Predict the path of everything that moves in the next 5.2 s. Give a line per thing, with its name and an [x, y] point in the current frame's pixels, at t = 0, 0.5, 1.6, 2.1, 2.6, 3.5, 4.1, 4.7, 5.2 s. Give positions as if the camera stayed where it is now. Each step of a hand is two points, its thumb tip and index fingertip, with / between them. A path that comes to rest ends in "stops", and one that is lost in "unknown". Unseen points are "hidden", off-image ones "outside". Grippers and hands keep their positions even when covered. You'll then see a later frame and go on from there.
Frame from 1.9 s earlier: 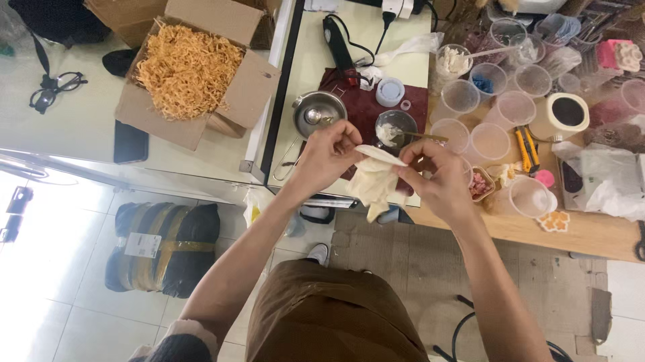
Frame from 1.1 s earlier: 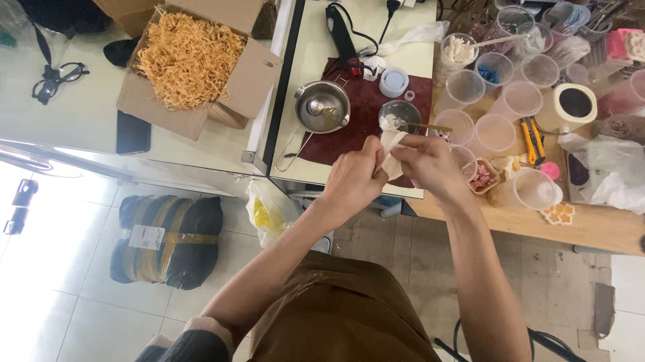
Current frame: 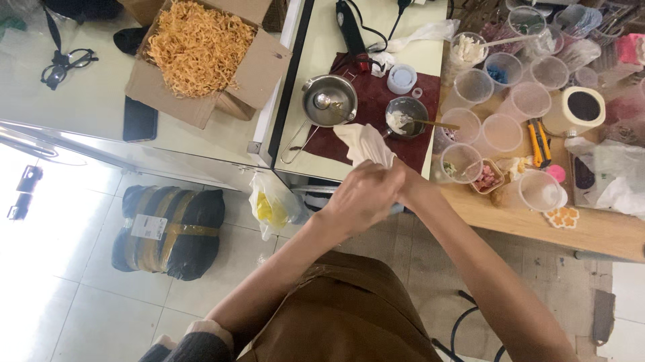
white latex glove: [365, 145] [376, 141] [429, 182] [421, 173] [431, 179] [434, 167] [458, 172] [452, 183] [455, 187]
left hand: [397, 185]/[399, 172] [387, 184]/[399, 166] [401, 168]/[403, 158] [402, 168]/[398, 160] [391, 156]/[395, 151] [433, 195]/[422, 175] [431, 209]/[424, 215] [419, 146]/[416, 127] [399, 129]/[390, 148]
right hand: [365, 168]/[355, 156] [363, 157]/[369, 160] [423, 170]/[410, 158] [431, 161]/[411, 147] [422, 167]/[408, 147] [437, 155]/[413, 144] [451, 154]/[447, 144] [421, 162]/[419, 156] [443, 162]/[444, 143]

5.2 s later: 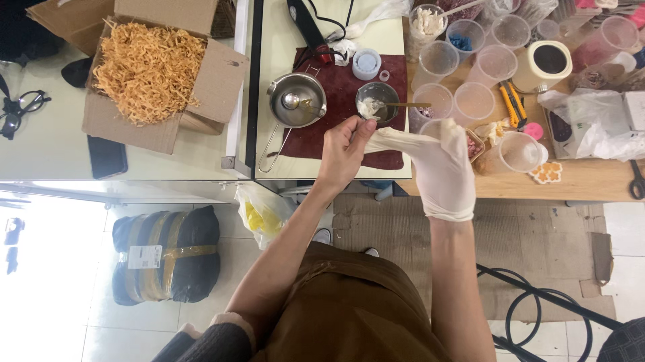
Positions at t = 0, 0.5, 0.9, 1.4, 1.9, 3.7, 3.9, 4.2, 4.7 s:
white latex glove: [441, 169] [452, 167] [452, 167] [431, 181] [443, 186] [444, 186] [441, 188] [447, 190] [453, 186]
left hand: [374, 121]/[370, 141] [381, 127]/[367, 146] [374, 129]/[362, 147] [388, 139]/[384, 136] [395, 133]/[390, 132] [400, 162]/[391, 146] [394, 143]/[390, 141] [389, 127]/[383, 131] [400, 150]/[398, 150]
right hand: [425, 146]/[422, 126] [425, 140]/[448, 132] [433, 133]/[457, 131] [416, 147]/[411, 149] [449, 140]/[449, 151] [453, 142]/[429, 153] [402, 161]/[407, 158] [399, 163]/[399, 156] [418, 162]/[416, 137]

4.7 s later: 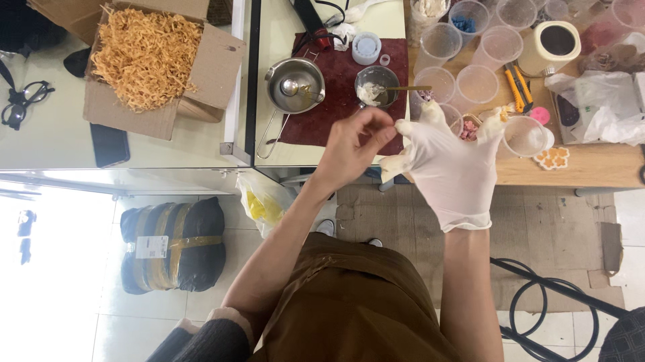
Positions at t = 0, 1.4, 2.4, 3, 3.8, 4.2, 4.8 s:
white latex glove: [450, 173] [444, 166] [432, 141] [442, 163] [452, 165] [444, 162] [423, 158]
left hand: [396, 136]/[394, 136] [343, 98]/[347, 118] [463, 211]/[449, 209] [382, 133]/[380, 130] [370, 138]/[365, 144] [416, 180]/[400, 162] [452, 200]/[440, 200]
right hand: [412, 147]/[411, 121] [441, 131]/[408, 107] [451, 101]/[434, 106] [459, 116]/[419, 113] [496, 125]/[441, 132] [498, 130]/[438, 100] [440, 129]/[391, 122]

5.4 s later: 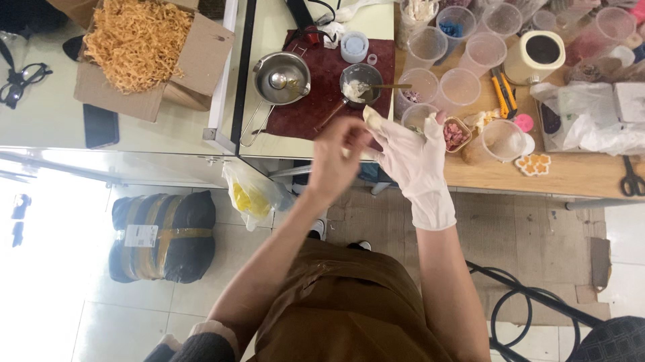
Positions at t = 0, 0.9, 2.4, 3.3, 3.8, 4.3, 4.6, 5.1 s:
white latex glove: [417, 167] [420, 190] [418, 169] [412, 137] [418, 154] [426, 153] [433, 157] [423, 109]
left hand: [375, 138]/[375, 135] [377, 139]/[372, 145] [416, 157]/[406, 146] [433, 208]/[434, 202] [412, 159]/[406, 142] [426, 171]/[416, 171] [374, 113]/[372, 105] [352, 75]/[350, 75]
right hand: [443, 111]/[373, 116] [387, 149]/[369, 148] [401, 127]/[397, 106] [442, 97]/[398, 75] [457, 113]/[399, 83] [470, 112]/[417, 90] [466, 101]/[393, 97] [455, 44]/[391, 50]

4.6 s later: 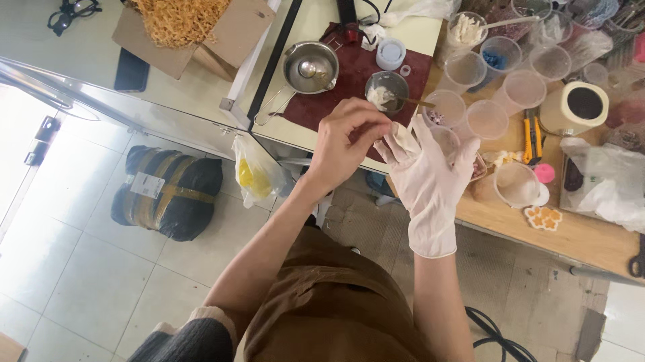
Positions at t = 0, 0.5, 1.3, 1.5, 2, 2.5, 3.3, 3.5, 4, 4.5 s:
white latex glove: [430, 186] [433, 137] outside outside outside outside [396, 125] [354, 158] [279, 216] [260, 271]
white latex glove: hidden hidden outside outside outside outside [295, 218] [286, 221] [247, 252] [226, 230]
left hand: [384, 128]/[384, 119] [374, 83]/[372, 83] [378, 22]/[373, 38] outside outside outside [322, 197]/[319, 189] [306, 217]/[307, 208] [280, 236]/[293, 232] [255, 228]/[268, 225]
right hand: [479, 140]/[409, 116] [481, 81]/[420, 69] outside outside outside outside [332, 118]/[337, 119] [300, 160]/[309, 157] [242, 204]/[254, 202] [236, 240]/[249, 243]

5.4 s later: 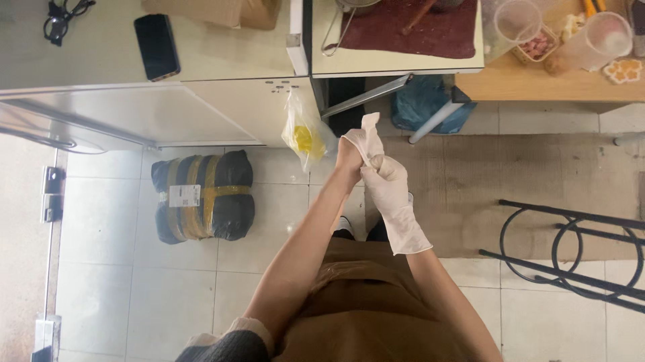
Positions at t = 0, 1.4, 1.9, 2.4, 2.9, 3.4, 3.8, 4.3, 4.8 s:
white latex glove: [393, 199] [519, 92] [539, 74] [552, 70] [545, 42] [546, 36] [576, 35] [555, 60] [513, 96]
white latex glove: [367, 141] [487, 33] [531, 0] [500, 17] outside outside outside outside [456, 25]
left hand: [375, 128]/[379, 129] [485, 15]/[495, 22] outside outside outside outside outside outside outside
right hand: [365, 170]/[371, 179] [481, 65]/[489, 68] [499, 50]/[508, 50] [552, 10]/[530, 12] [504, 7]/[508, 7] [499, 12]/[514, 9] outside [499, 31]/[511, 20] [460, 93]/[469, 92]

